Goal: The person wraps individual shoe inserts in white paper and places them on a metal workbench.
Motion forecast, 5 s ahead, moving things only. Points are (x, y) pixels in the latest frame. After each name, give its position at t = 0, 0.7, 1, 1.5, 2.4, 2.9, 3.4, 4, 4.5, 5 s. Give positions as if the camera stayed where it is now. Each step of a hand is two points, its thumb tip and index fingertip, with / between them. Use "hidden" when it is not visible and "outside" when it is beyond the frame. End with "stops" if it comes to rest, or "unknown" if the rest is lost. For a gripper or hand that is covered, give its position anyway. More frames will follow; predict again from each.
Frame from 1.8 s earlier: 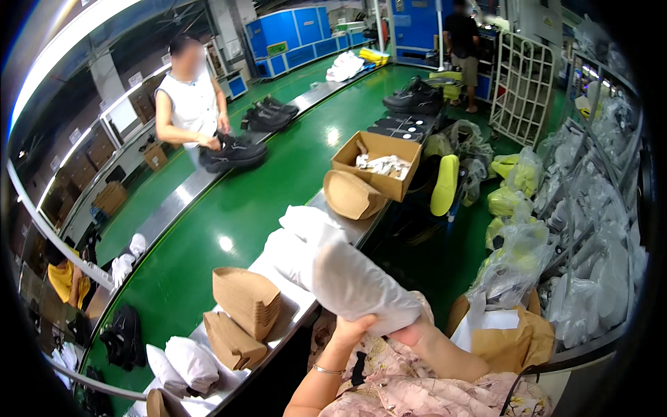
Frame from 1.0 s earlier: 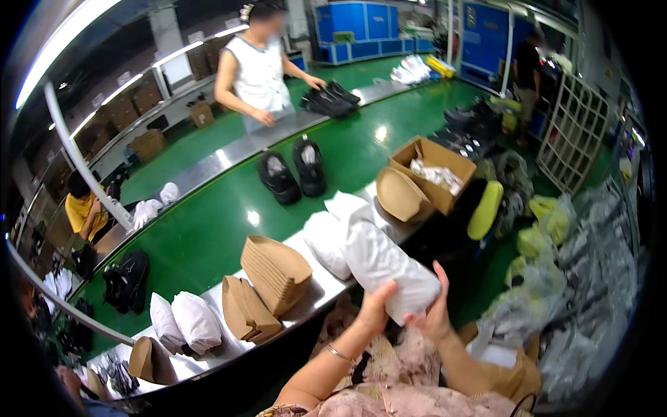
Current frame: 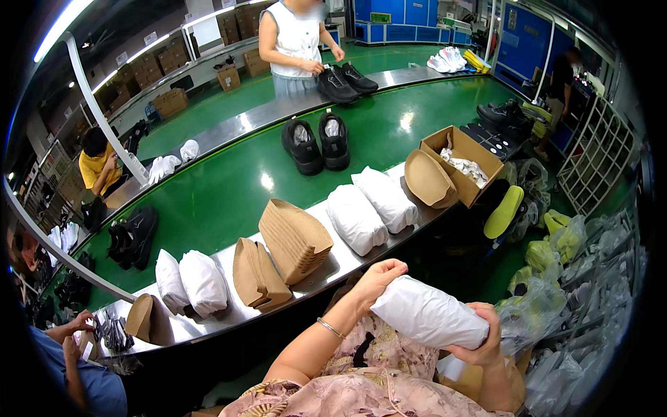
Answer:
shoe insert wrapped in white paper: (429, 314) (391, 293) (418, 241) (387, 202) (354, 216) stops
brown cardboard shoe insert: (427, 177) (427, 177) (427, 177) (427, 177) (427, 177) (427, 177) (421, 169) (408, 152) (456, 236) (408, 310)
left hand: (405, 264)/(407, 270) (375, 264)/(368, 249) (341, 255)/(337, 245) (341, 151)/(334, 160) (339, 164)/(328, 173) (410, 165)/(405, 167) (425, 170)/(427, 176) (408, 159)/(408, 165) (439, 227)/(447, 228) (400, 296)/(404, 302)
right hand: (449, 347)/(479, 312) (405, 327)/(442, 300) (423, 261)/(456, 236) (390, 226)/(422, 211) (356, 243)/(385, 223) (455, 173)/(453, 171) (429, 182)/(432, 176) (430, 175)/(432, 171) (452, 267)/(469, 235) (484, 336)/(483, 335)

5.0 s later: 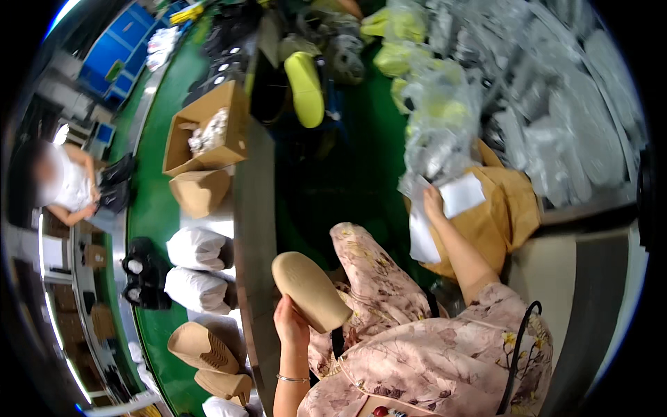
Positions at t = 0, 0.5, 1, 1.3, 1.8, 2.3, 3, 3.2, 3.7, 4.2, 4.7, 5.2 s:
brown cardboard shoe insert: (311, 292) (325, 276) (316, 274) (319, 272) (323, 276) (323, 279) (318, 246) (297, 231) (226, 242) (221, 245) (212, 262) (209, 262)
white wrapping paper sheet: (429, 224) (430, 229) (435, 222) (435, 215) (433, 228) (427, 222) (432, 216) (347, 246) (228, 331) (236, 310) (232, 328) (236, 326)
left hand: (288, 296)/(298, 294) (304, 281)/(313, 278) (297, 276)/(307, 273) (297, 274)/(309, 270) (298, 275)/(312, 271) (300, 285)/(309, 279) (295, 255)/(303, 250) (283, 242)/(293, 243) (244, 270)/(250, 262) (242, 274)/(244, 262) (248, 291)/(243, 278) (222, 296)/(212, 270)
right hand: (426, 188)/(425, 186) (433, 209)/(432, 209) (447, 198)/(444, 192) (451, 181)/(452, 180) (420, 200)/(424, 199) (428, 199)/(438, 202) (434, 196)/(435, 199) (338, 247)/(343, 243) (243, 272)/(245, 260) (236, 255)/(223, 234) (238, 295)/(198, 247) (243, 285)/(195, 232)

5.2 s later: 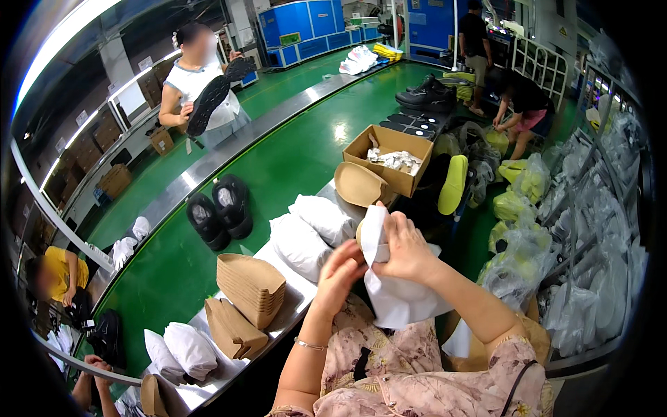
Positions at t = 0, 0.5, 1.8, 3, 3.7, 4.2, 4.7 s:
brown cardboard shoe insert: (361, 235) hidden (386, 229) hidden hidden hidden hidden
white wrapping paper sheet: (396, 279) (388, 285) (385, 277) (386, 274) (376, 271) (375, 284) (382, 288)
left hand: (357, 263)/(356, 242) (349, 218)/(352, 226) (372, 261)/(352, 244) (370, 280)/(358, 254) (350, 281)/(369, 264) (347, 283)/(374, 269) (366, 301)/(390, 282)
right hand: (375, 267)/(382, 208) (378, 276)/(390, 217) (394, 236)/(386, 236) (418, 244)/(417, 243) (412, 262)/(393, 267) (404, 265)/(387, 268) (407, 263)/(393, 260)

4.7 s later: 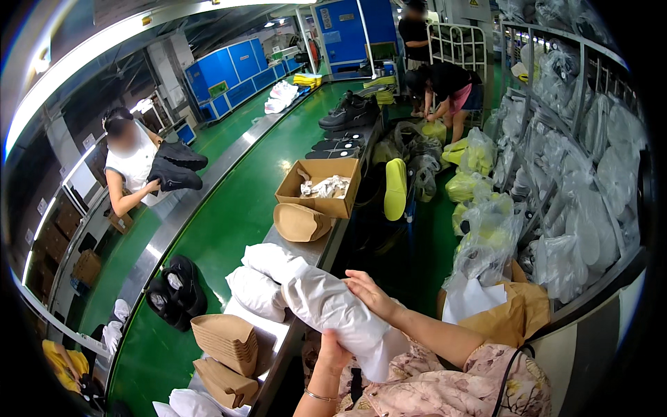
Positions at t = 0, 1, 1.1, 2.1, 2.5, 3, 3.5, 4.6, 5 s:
white wrapping paper sheet: (338, 313) (316, 303) (316, 301) (325, 303) (333, 303) (341, 285) (351, 295) (274, 244) (277, 263)
left hand: (322, 329)/(346, 305) (298, 311)/(322, 282) (297, 311)/(326, 280) (353, 336)/(344, 293) (367, 340)/(349, 307) (358, 306)/(352, 284) (298, 289)/(306, 289) (231, 226)/(229, 235) (264, 245)/(257, 258)
right hand: (353, 284)/(342, 285) (366, 316)/(357, 309) (367, 314)/(357, 307) (380, 289)/(361, 293) (370, 298)/(356, 299) (364, 317)/(385, 274) (380, 322)/(394, 285) (292, 262)/(306, 236) (285, 282)/(296, 257)

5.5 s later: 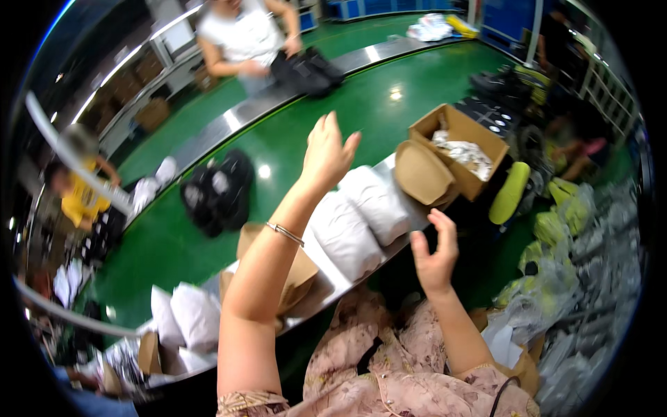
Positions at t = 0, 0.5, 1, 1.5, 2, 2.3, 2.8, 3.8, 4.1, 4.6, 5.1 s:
brown cardboard shoe insert: (292, 269) (264, 235) (280, 220) (392, 299) (410, 330) (409, 330) (423, 321) (438, 263) (431, 262) (436, 278) (417, 288)
white wrapping paper sheet: hidden hidden hidden hidden (473, 349) (475, 346) (487, 348) (465, 332) (447, 336) (444, 345) (441, 338)
white paper sheet: hidden hidden hidden hidden hidden hidden hidden hidden hidden (484, 314) (480, 356)
left hand: (353, 137)/(325, 116) (260, 241)/(244, 227) (276, 250)/(262, 236) (346, 304)/(356, 286) (398, 323)/(402, 322) (397, 323)/(400, 324) (413, 315)/(417, 313) (434, 289)/(435, 294) (426, 288)/(424, 295) (414, 295)/(411, 312) (407, 303)/(403, 319)
right hand: (414, 235)/(429, 219) (273, 243)/(280, 244) (283, 239)/(287, 237) (430, 297)/(418, 296) (493, 328)/(491, 328) (477, 333)/(475, 336) (497, 337)/(497, 338) (444, 315)/(450, 310) (463, 300)/(486, 280) (505, 308)/(506, 308) (494, 363)/(501, 359)

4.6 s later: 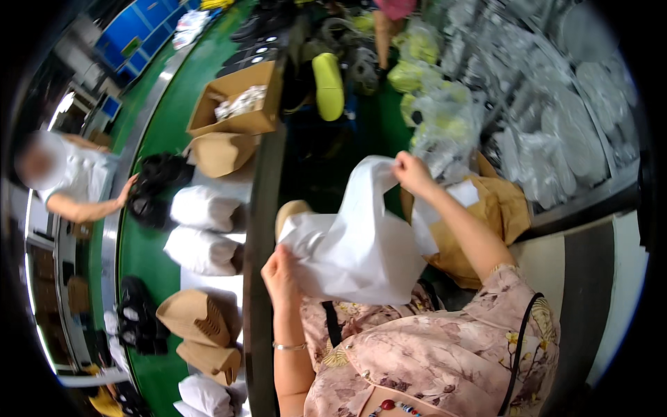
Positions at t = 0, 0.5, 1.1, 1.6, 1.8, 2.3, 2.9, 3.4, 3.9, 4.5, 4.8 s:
brown cardboard shoe insert: (292, 216) (294, 233) (287, 223) (264, 255) (244, 257) (223, 249) hidden hidden hidden hidden hidden
white wrapping paper sheet: (344, 261) (344, 255) (330, 256) (284, 298) (278, 293) (260, 272) (259, 268) (262, 281) (243, 283) (240, 280) (244, 251)
white paper sheet: (375, 198) (443, 218) (450, 186) (439, 204) stops
left hand: (280, 246)/(296, 259) (291, 254)/(304, 267) (291, 249)/(305, 257) (282, 279)/(289, 284) (276, 285)/(279, 285) (254, 274)/(264, 275) (264, 268)/(267, 248) (272, 278)/(269, 267) (262, 284)/(257, 273) (261, 275)/(258, 265) (228, 292)/(219, 278)
right hand: (398, 173)/(399, 172) (462, 211)/(465, 202) (460, 171)/(462, 155) (271, 249)/(260, 248) (244, 229)/(245, 224) (274, 266)/(256, 233) (277, 274)/(257, 237) (278, 274)/(243, 239) (265, 273)/(234, 256) (280, 277)/(228, 228) (269, 239)/(237, 178)

